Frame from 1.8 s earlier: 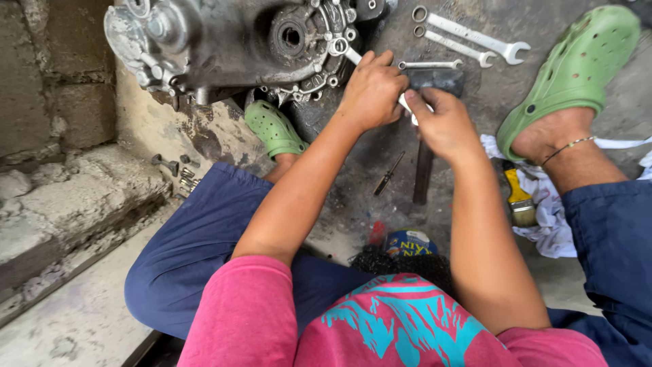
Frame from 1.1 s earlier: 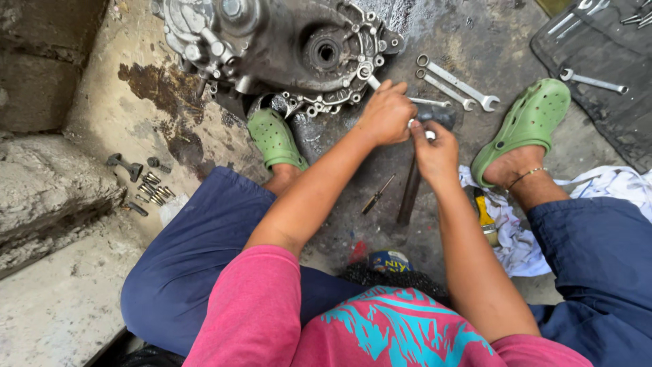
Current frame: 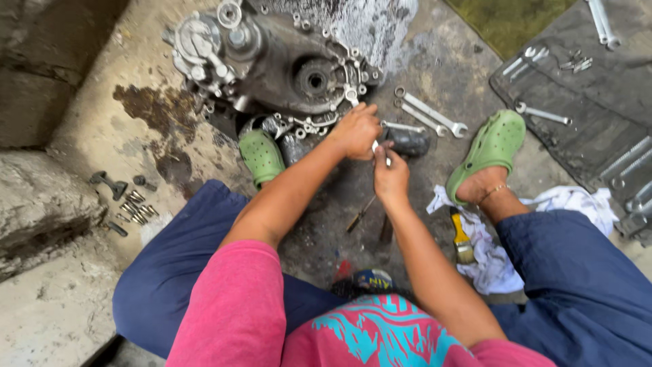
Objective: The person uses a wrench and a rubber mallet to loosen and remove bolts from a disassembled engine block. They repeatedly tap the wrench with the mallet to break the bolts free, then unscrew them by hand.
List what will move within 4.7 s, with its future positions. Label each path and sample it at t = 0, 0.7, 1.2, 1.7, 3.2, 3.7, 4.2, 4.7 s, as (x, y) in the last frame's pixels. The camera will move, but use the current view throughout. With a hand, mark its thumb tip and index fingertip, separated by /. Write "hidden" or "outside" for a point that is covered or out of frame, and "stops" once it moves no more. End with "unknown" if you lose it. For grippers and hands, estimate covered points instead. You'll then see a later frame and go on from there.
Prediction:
large silver combination wrench: (369, 128) (380, 121) (375, 116) (375, 115) (378, 100) (383, 92) (383, 80) (384, 66)
grey metal engine casing: (273, 66) (273, 66) (273, 66) (273, 66) (275, 56) (273, 53) (276, 48) (281, 49)
left hand: (377, 152)/(370, 138) (404, 131)/(386, 130) (387, 131)/(384, 118) (391, 113)/(369, 104) (358, 94)/(344, 32) (361, 89)/(349, 24) (359, 84)/(340, 18) (254, 30)/outside
right hand: (378, 148)/(375, 156) (389, 141)/(394, 152) (384, 131)/(391, 139) (388, 126)/(396, 136) (383, 105)/(399, 115) (384, 98)/(403, 112) (389, 86)/(406, 97) (395, 64)/(405, 77)

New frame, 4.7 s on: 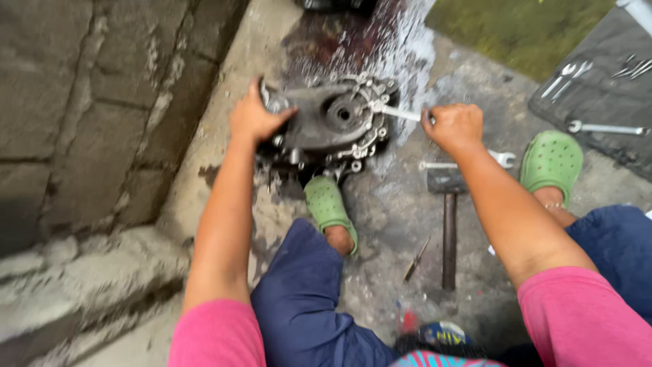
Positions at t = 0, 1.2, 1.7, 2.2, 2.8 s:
large silver combination wrench: (412, 115) (414, 97) (414, 94) (408, 88) (401, 81)
grey metal engine casing: (316, 122) (313, 121) (312, 130) (306, 128) (302, 123)
left hand: (294, 113)/(257, 74) (301, 114)/(258, 88) (299, 127)/(262, 110) (297, 128)/(258, 109) (291, 114)/(248, 102)
right hand: (421, 111)/(434, 120) (430, 83)/(442, 94) (434, 90)/(442, 93) unknown

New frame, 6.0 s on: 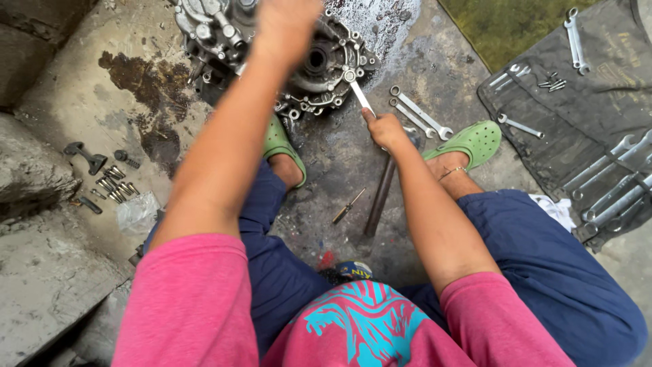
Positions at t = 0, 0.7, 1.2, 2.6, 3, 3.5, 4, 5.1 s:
large silver combination wrench: (366, 104) (362, 107) (365, 111) (361, 122) (359, 126) (353, 127) (344, 130) (331, 131)
black rubber mallet: (388, 173) (388, 173) (392, 171) (440, 163) (469, 179) (399, 185) (379, 185) (416, 190)
left hand: (306, 10)/(313, 9) (364, 73)/(365, 88) (364, 87)/(366, 98) (364, 98)/(363, 114) (363, 102)/(360, 118) (358, 104)/(356, 118) (356, 105)/(355, 120) (348, 108)/(347, 123)
right hand: (357, 104)/(369, 130) (381, 114)/(372, 128) (369, 183)/(384, 175) (437, 165)/(430, 172) (447, 185)/(431, 189) (415, 187)/(407, 193) (389, 194)/(386, 205) (409, 188)/(397, 193)

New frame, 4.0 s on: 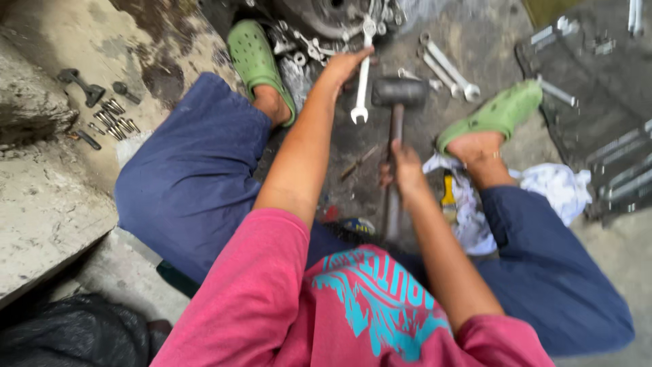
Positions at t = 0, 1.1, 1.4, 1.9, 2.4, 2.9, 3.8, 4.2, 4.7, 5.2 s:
large silver combination wrench: (364, 71) (349, 71) (344, 69) (340, 64) (331, 54) (348, 66) stops
black rubber mallet: (396, 133) (437, 137) (368, 133) (364, 139) (391, 135) (454, 136) (397, 62) (410, 45) (434, 99) (409, 138)
left hand: (380, 41)/(377, 61) (371, 43)/(368, 64) (364, 41)/(349, 60) (320, 50)/(318, 78) (320, 61)/(309, 76) (349, 71)/(348, 100) (352, 66)/(350, 102) (351, 70)/(352, 100) (355, 65)/(338, 81) (360, 65)/(331, 64)
right hand: (405, 145)/(399, 158) (428, 138)/(413, 144) (363, 145)/(353, 153) (359, 144)/(349, 154) (382, 139)/(373, 147) (453, 134)/(436, 139) (396, 80)/(411, 75) (398, 71)/(418, 60) (424, 114)/(414, 122) (393, 137)/(383, 151)

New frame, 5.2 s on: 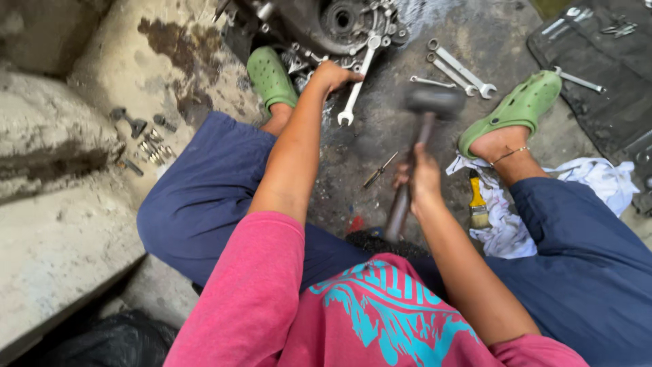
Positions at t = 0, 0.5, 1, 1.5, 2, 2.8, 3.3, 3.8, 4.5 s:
large silver combination wrench: (360, 80) (357, 83) (353, 81) (347, 75) (350, 77) (350, 68) (351, 72) (357, 75) (357, 78)
black rubber mallet: (423, 138) (420, 150) (349, 147) (349, 151) (484, 36) (411, 62) (377, 4) outside outside
left hand: (369, 78)/(343, 81) (367, 80)/(339, 81) (364, 77)/(339, 75) (362, 69)/(348, 56) (350, 79)/(338, 104) (352, 67)/(340, 92) (347, 91)/(337, 93) (345, 103)/(337, 101) (344, 111)/(341, 105)
right hand: (408, 140)/(400, 155) (403, 148)/(388, 154) (360, 146)/(346, 157) (347, 152)/(338, 163) (453, 72)/(460, 70) (408, 78)/(425, 68) (405, 29)/(426, 17) (407, 30)/(429, 17) outside

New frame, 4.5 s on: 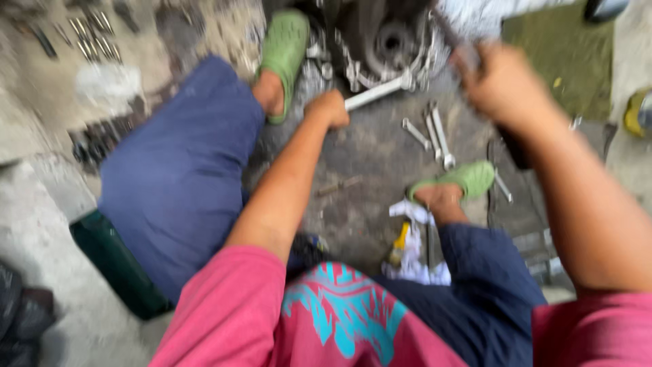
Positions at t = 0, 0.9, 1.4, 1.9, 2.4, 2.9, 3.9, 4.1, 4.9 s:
large silver combination wrench: (367, 97) (373, 100) (372, 104) (376, 110) (377, 112) (383, 112) (380, 109) (380, 114) (386, 118)
black rubber mallet: (453, 41) (388, 108) (423, 76) (469, 48) (535, 29) (474, 78) (457, 88) (463, 86) (391, 106)
left hand: (341, 118)/(339, 111) (352, 136)/(343, 120) (354, 139)/(345, 127) (365, 140)/(357, 148) (372, 140)/(362, 151) (381, 125)/(364, 147) (378, 123)/(365, 137) (378, 129)/(368, 147) (387, 143)/(381, 161)
right hand: (454, 63)/(468, 61) (406, 103)/(422, 94) (413, 87)/(429, 68) (438, 40)/(453, 27) (487, 35)/(500, 31) (460, 106)/(469, 113) (464, 122)/(476, 121) (445, 117)/(460, 115) (399, 101)/(418, 93)

